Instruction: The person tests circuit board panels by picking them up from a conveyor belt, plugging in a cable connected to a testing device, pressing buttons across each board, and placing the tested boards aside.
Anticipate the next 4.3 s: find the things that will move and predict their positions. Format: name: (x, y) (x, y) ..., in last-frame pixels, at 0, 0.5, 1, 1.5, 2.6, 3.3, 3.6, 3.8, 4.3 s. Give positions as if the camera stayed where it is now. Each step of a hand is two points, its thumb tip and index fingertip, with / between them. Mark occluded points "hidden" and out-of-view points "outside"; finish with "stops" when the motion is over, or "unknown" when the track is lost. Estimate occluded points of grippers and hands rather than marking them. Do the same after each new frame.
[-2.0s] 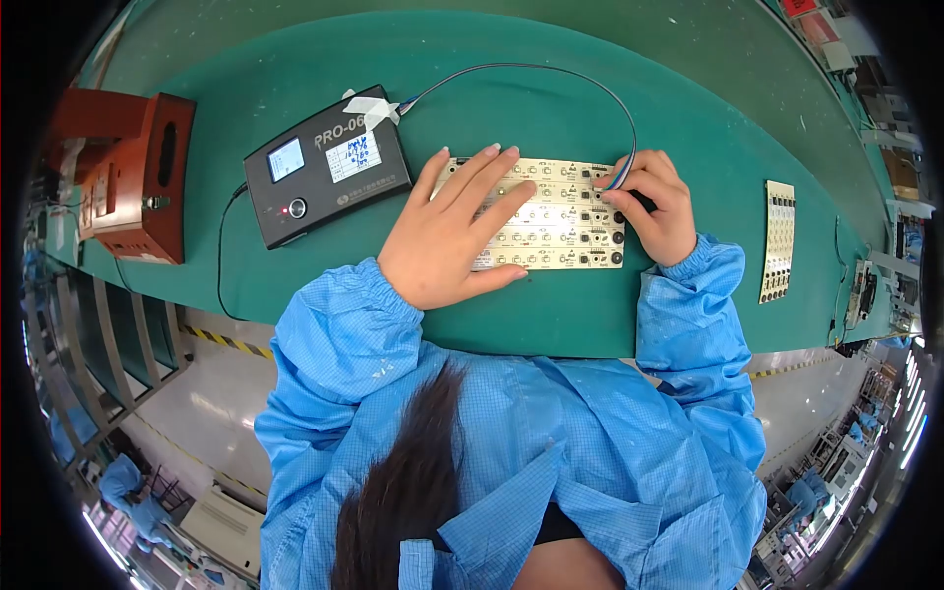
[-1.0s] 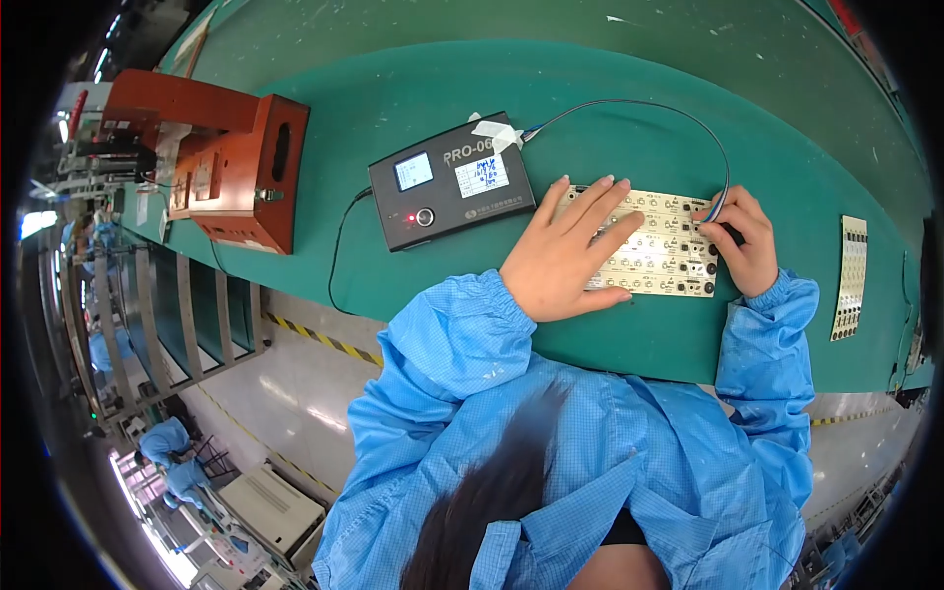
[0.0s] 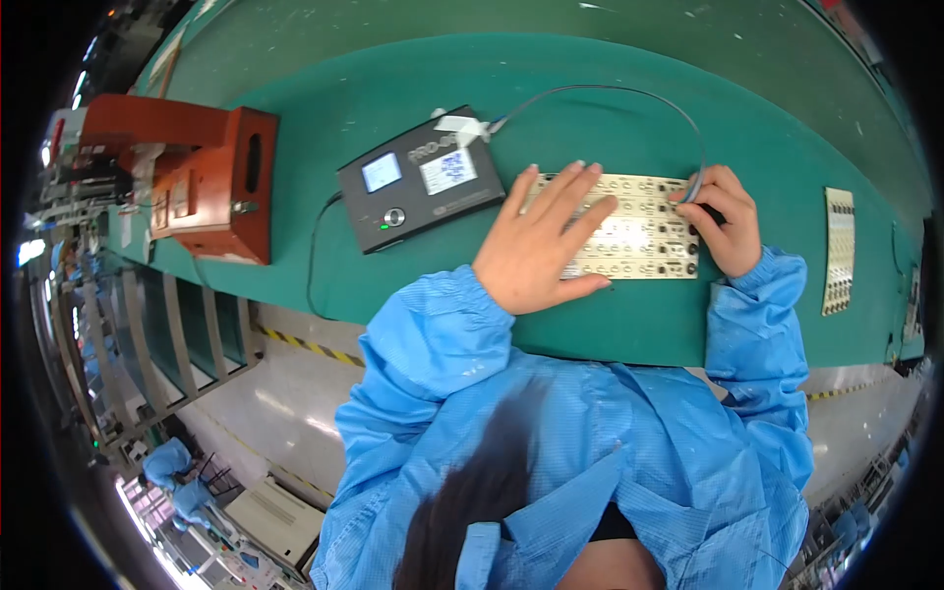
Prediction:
cream circuit board panel: (619, 227) (615, 228) (625, 227) (636, 227) (626, 236) (640, 240) (643, 233) (621, 230) hidden
test cable with white connector: (687, 198) (686, 216) (683, 219) (681, 214) (680, 210) (679, 209) (695, 206) (682, 234) (678, 238)
right hand: (683, 209)/(681, 199) (686, 225)/(683, 217) (681, 229)/(680, 220) (678, 236)/(683, 231) (673, 243)/(677, 234) (670, 243)/(676, 232) (687, 229)/(688, 218) (682, 247)/(678, 236) (676, 251)/(674, 241)

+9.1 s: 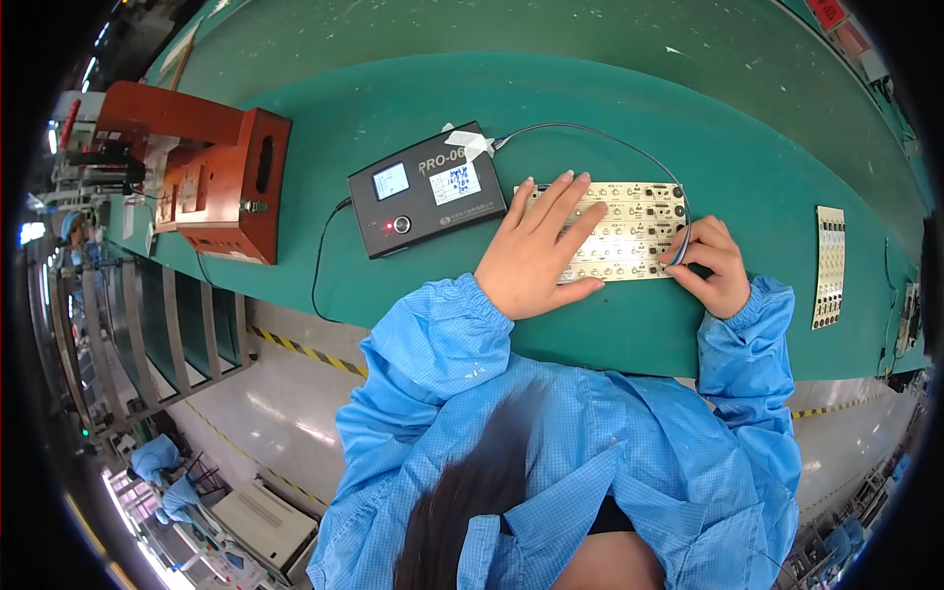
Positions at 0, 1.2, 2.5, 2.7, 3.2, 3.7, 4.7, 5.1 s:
cream circuit board panel: hidden (625, 240) (803, 268) (809, 267) (833, 256) stops
cream circuit board panel: (830, 265) (830, 265) (830, 265) (835, 276) (856, 271) stops
test cable with white connector: (673, 261) (680, 186) (629, 240) stops
right hand: (672, 274)/(669, 260) (692, 210)/(690, 198) (778, 281)/(808, 261) (786, 272)/(812, 258) (809, 256)/(835, 248) unknown

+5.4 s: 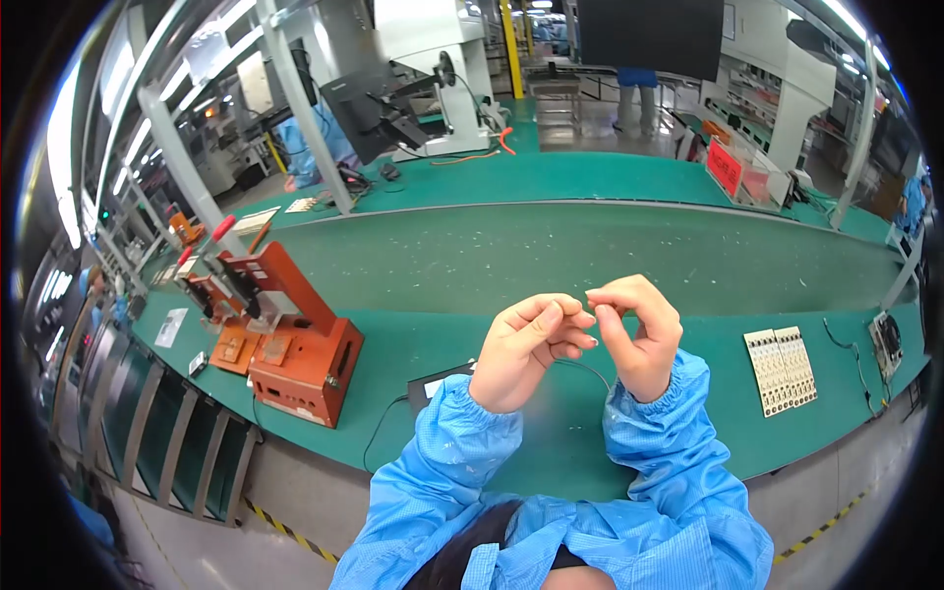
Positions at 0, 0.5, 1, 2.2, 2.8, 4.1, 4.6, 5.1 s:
left hand: (546, 304)/(570, 309) (523, 292)/(582, 276) (496, 291)/(570, 279) (514, 337)/(563, 280) (501, 322)/(565, 278) (563, 331)/(546, 313) (554, 371)/(568, 369) (550, 379)/(580, 377)
right hand: (599, 309)/(594, 296) (606, 289)/(602, 268) (611, 301)/(608, 271) (600, 306)/(605, 296) (595, 319)/(605, 288) (578, 329)/(575, 338) (583, 338)/(578, 355) (590, 351)/(589, 361)

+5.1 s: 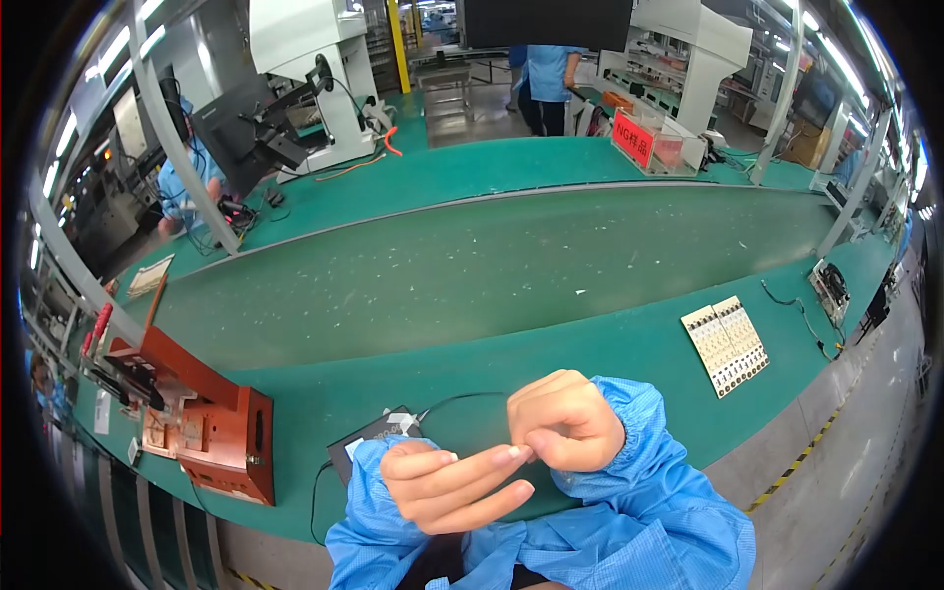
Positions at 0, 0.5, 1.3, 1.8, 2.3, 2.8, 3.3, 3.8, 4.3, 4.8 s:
left hand: (484, 481)/(520, 475) (481, 483)/(512, 475) (466, 481)/(496, 468) (465, 479)/(492, 464) (465, 476)/(495, 461) (467, 471)/(492, 458) (471, 469)/(480, 468) (461, 442)/(468, 467) (438, 469)/(451, 450) (448, 437)/(454, 442)
right hand: (527, 443)/(528, 451) (521, 450)/(524, 459) (507, 441)/(513, 452) (504, 438)/(513, 448) (506, 433)/(511, 443) (503, 432)/(515, 436) (505, 444)/(515, 446) (508, 436)/(523, 442) (555, 446)/(558, 457) (652, 412)/(672, 383)

